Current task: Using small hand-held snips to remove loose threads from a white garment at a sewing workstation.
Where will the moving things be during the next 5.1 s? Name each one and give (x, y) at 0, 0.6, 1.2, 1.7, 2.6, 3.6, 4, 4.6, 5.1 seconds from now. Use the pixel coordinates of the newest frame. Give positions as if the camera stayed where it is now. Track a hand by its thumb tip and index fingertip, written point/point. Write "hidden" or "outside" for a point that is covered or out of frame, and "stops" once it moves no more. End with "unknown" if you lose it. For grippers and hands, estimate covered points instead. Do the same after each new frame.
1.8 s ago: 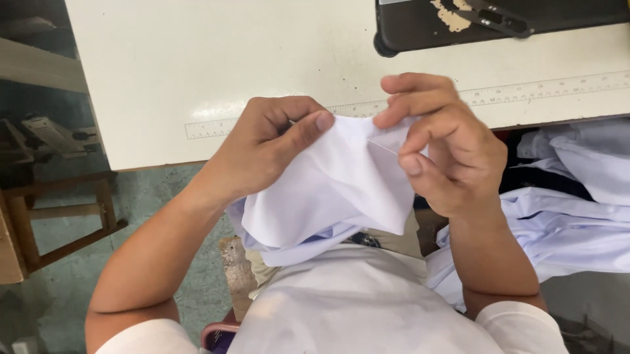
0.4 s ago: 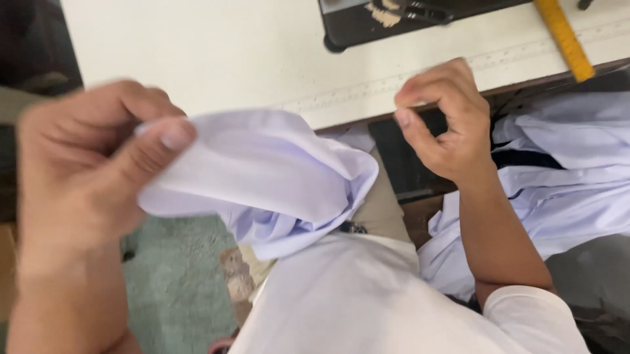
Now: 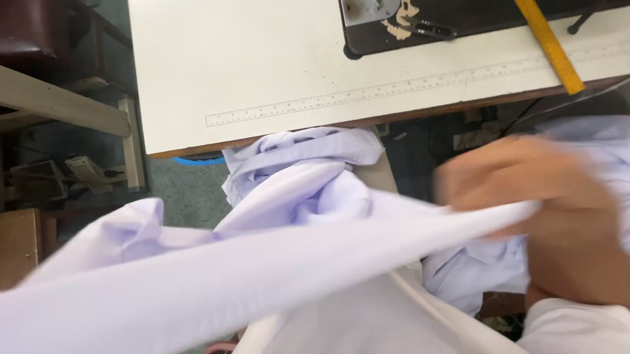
white garment: (276, 246) (316, 157) (299, 146) (304, 146) (299, 139) (285, 138) (288, 143) (302, 155) (313, 153)
right hand: (483, 207)/(472, 211) (419, 128)/(428, 106) (304, 135)/(310, 131) (324, 110)/(330, 115) (354, 140)/(370, 130) (302, 126)/(304, 104) (332, 112)/(334, 113) (323, 119)/(324, 107) (337, 130)/(338, 122)

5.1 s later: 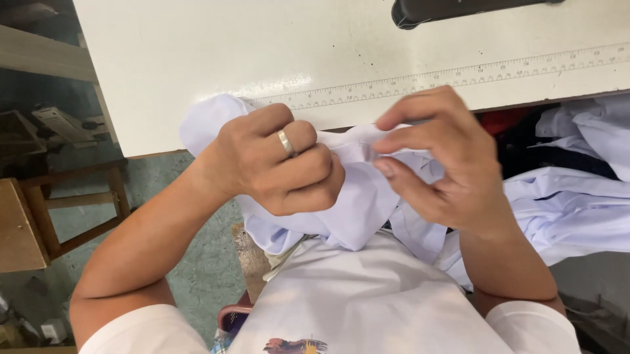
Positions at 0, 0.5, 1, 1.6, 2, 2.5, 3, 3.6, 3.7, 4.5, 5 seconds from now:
white garment: (349, 192) (350, 193) (334, 181) (354, 212) (319, 186) (319, 182) (315, 181) (355, 191) (359, 193) (373, 203) (374, 198)
left hand: (322, 151)/(319, 169) (326, 183)/(334, 184) (294, 113)/(309, 122) (252, 207)/(267, 215) (321, 107)/(285, 142) (334, 95)/(290, 135) (305, 106)/(304, 134) (331, 129)/(338, 148) (337, 141)/(335, 161) (355, 173)/(358, 179) (352, 153)/(348, 168)
right hand: (381, 157)/(384, 147) (372, 151)/(378, 154) (372, 162)/(403, 146) (439, 119)/(440, 98) (356, 164)/(352, 126) (352, 123)/(357, 110) (391, 109)/(398, 86) (405, 153)/(421, 130) (392, 156)/(397, 145) (383, 160)/(390, 161) (429, 154)/(430, 159)

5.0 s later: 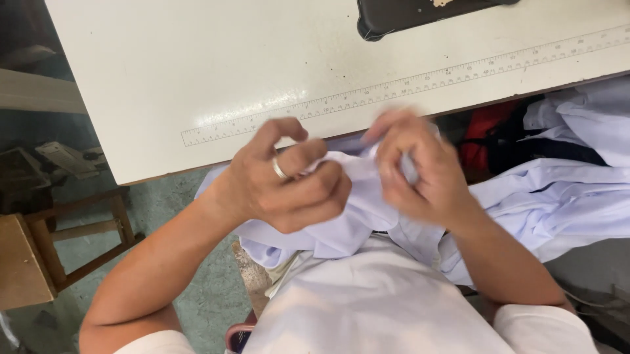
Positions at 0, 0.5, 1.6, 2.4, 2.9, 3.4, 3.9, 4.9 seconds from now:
white garment: (354, 206) (329, 194) (306, 178) (306, 172) (312, 173) (327, 188) (332, 192) (337, 199)
left hand: (328, 165)/(326, 180) (275, 140)/(288, 124) (305, 98)/(306, 125) (303, 98)/(310, 126) (310, 110)/(318, 137) (304, 132)/(305, 153) (295, 124)/(276, 130) (315, 170)/(322, 183)
right hand: (403, 159)/(406, 164) (397, 130)/(394, 122) (323, 138)/(322, 109) (350, 125)/(353, 122) (367, 131)/(370, 130) (366, 102)/(371, 115) (405, 105)/(417, 104) (373, 151)/(373, 152)

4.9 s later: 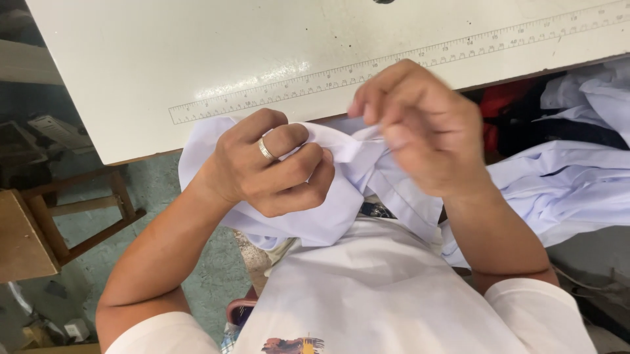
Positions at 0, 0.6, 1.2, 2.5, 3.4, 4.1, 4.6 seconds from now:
white garment: (337, 185) (317, 175) (314, 161) (312, 166) (319, 178) (342, 197) (338, 194)
left hand: (312, 152)/(320, 166) (258, 98)/(276, 82) (317, 59)/(326, 97) (327, 85)/(325, 121) (321, 103)/(315, 84) (332, 157)/(324, 175) (330, 161)/(325, 178)
right hand: (378, 131)/(378, 132) (398, 121)/(400, 102) (341, 125)/(336, 76) (391, 99)/(392, 98) (391, 103)/(399, 86) (361, 156)/(366, 153) (401, 165)/(399, 168)

